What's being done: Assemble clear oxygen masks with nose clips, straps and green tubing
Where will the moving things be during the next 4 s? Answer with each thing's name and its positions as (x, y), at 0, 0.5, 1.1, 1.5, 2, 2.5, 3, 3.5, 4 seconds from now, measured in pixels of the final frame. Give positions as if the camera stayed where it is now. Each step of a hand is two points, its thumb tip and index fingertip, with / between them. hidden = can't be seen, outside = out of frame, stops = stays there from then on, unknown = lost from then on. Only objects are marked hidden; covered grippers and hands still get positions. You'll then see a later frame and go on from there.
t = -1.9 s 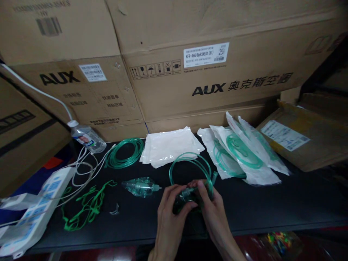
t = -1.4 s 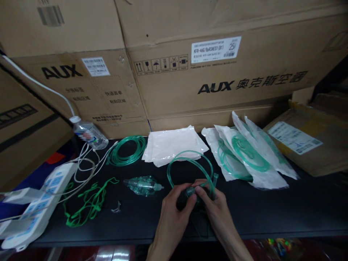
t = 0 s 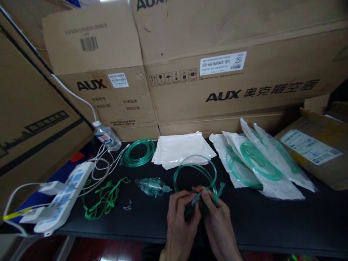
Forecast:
coil of green tubing: (195, 179) (212, 173) (209, 170) (204, 184) (207, 187) (196, 154) (137, 142) (139, 152) (139, 152)
clear green oxygen mask: (191, 207) (181, 208) (179, 202) (178, 198) stops
green elastic strap: hidden (203, 230) (180, 243) (180, 243) (180, 243) (180, 243) (180, 243) (180, 243) (202, 213)
left hand: (192, 203)/(194, 198) (185, 205)/(184, 200) (186, 186)/(169, 164) (188, 169)/(198, 164) (216, 169)/(232, 161) (177, 134)/(174, 134) (129, 141)/(125, 139) (130, 147)/(128, 146) (175, 211)/(178, 201)
right hand: (204, 190)/(198, 190) (219, 179)/(216, 182) (217, 167)/(228, 185) (206, 184)/(208, 182) (206, 174)/(202, 169) (220, 158)/(209, 155) (211, 169)/(200, 169) (222, 198)/(217, 194) (213, 204)/(208, 205)

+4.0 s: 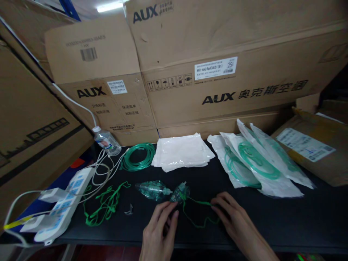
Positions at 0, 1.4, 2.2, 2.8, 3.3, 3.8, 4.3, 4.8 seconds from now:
clear green oxygen mask: (180, 194) (194, 193) (189, 193) (195, 193) (195, 198) (194, 198) (196, 198) (193, 196)
green elastic strap: (200, 212) (194, 198) (191, 199) (192, 198) (196, 201) (194, 203) (196, 205) (203, 206)
metal nose clip: hidden (188, 193) (184, 193) (185, 194) (186, 203) (185, 199) stops
left hand: (175, 213)/(178, 203) (195, 206)/(197, 200) (189, 196)/(193, 199) (194, 198)/(197, 204) (195, 203)/(198, 209) (192, 203)/(197, 207) (194, 207)/(197, 210) (193, 208)/(195, 207)
right hand: (213, 205)/(208, 206) (206, 200)/(201, 209) (202, 206)/(202, 207) (195, 208)/(191, 210) (201, 210)/(199, 216) (199, 210)/(200, 219) (201, 215)/(199, 217) (201, 217)/(198, 212)

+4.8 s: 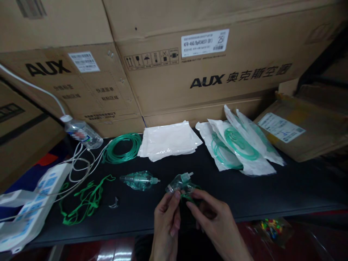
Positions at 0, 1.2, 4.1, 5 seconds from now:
clear green oxygen mask: (180, 184) (186, 184) hidden (190, 192)
green elastic strap: (188, 195) (196, 197) (89, 199) (89, 199)
metal nose clip: (170, 188) (177, 182) hidden (180, 194)
left hand: (180, 195)/(183, 194) (180, 188)/(182, 191) (141, 208)/(141, 205) (197, 197)/(189, 186)
right hand: (188, 203)/(186, 198) (192, 194)/(187, 197) unknown

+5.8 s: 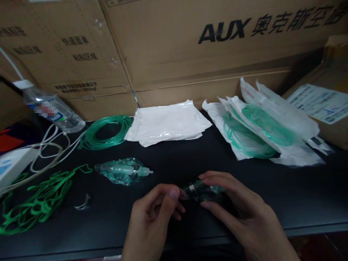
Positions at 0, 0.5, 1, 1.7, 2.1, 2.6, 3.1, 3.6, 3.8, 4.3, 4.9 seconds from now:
clear green oxygen mask: (202, 191) (204, 200) (192, 174) (189, 182) (192, 183) (195, 185) (190, 187) (188, 184) (186, 186) (186, 182) (189, 190)
metal nose clip: (192, 189) (189, 194) (185, 180) (181, 188) (184, 188) (185, 190) (183, 192) (181, 184) (179, 185) (179, 182) (181, 192)
left hand: (177, 185)/(183, 195) (184, 190)/(186, 195) (180, 190)/(185, 192) (183, 193)/(178, 176) (182, 197)/(184, 184) (181, 201)/(185, 190) (176, 195)/(183, 189) (172, 196)/(175, 195) (172, 194)/(174, 189) (174, 188)/(179, 182) (174, 194)/(178, 188)
right hand: (205, 200)/(203, 185) (205, 198)/(201, 179) (196, 180)/(199, 158) (191, 191)/(188, 172) (193, 191)/(193, 174) (195, 198)/(194, 185) (193, 193)/(181, 176) (190, 186)/(182, 181) (187, 188)/(179, 184) (188, 189)/(179, 173) (190, 198)/(175, 179)

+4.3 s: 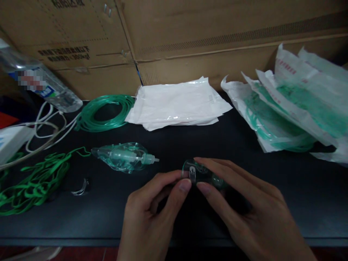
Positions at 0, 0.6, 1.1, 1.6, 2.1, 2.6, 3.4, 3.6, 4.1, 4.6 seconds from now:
clear green oxygen mask: (202, 175) (205, 185) (202, 189) (201, 179) (200, 180) (195, 175) (198, 178) (196, 177) (198, 173) (198, 174)
metal nose clip: (192, 175) (195, 187) (190, 190) (191, 176) (191, 175) (188, 173) (189, 174) (187, 175) (183, 173) (186, 174)
left hand: (185, 181)/(193, 175) (185, 189)/(190, 181) (187, 193)/(188, 193) (184, 187)/(189, 184) (185, 182)/(191, 185) (185, 181)/(188, 186) (188, 180)/(193, 186) (186, 180)/(191, 189) (181, 178)/(189, 187) (184, 177)/(190, 185)
right hand: (204, 185)/(193, 165) (205, 194)/(187, 170) (203, 192)/(186, 188) (202, 185)/(186, 181) (203, 185)/(189, 175) (202, 184)/(184, 165) (199, 180)/(188, 174) (200, 181)/(187, 176) (201, 181)/(182, 174) (202, 181)/(184, 174)

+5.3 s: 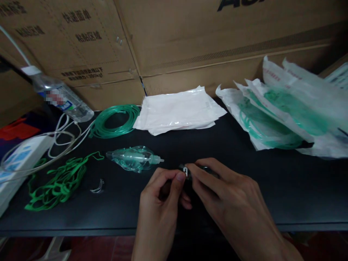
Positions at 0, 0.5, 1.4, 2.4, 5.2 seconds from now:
clear green oxygen mask: (200, 173) (196, 170) (207, 183) (209, 182) hidden
metal nose clip: (185, 173) (182, 167) (188, 174) (191, 185) (93, 192)
left hand: (184, 173)/(189, 181) (186, 166)/(187, 174) (190, 174)/(191, 185) (189, 178)/(192, 173) (100, 200)/(91, 189)
right hand: (200, 175)/(185, 171) (201, 179)/(185, 157) (202, 179)/(191, 168) (202, 189)/(195, 183) unknown

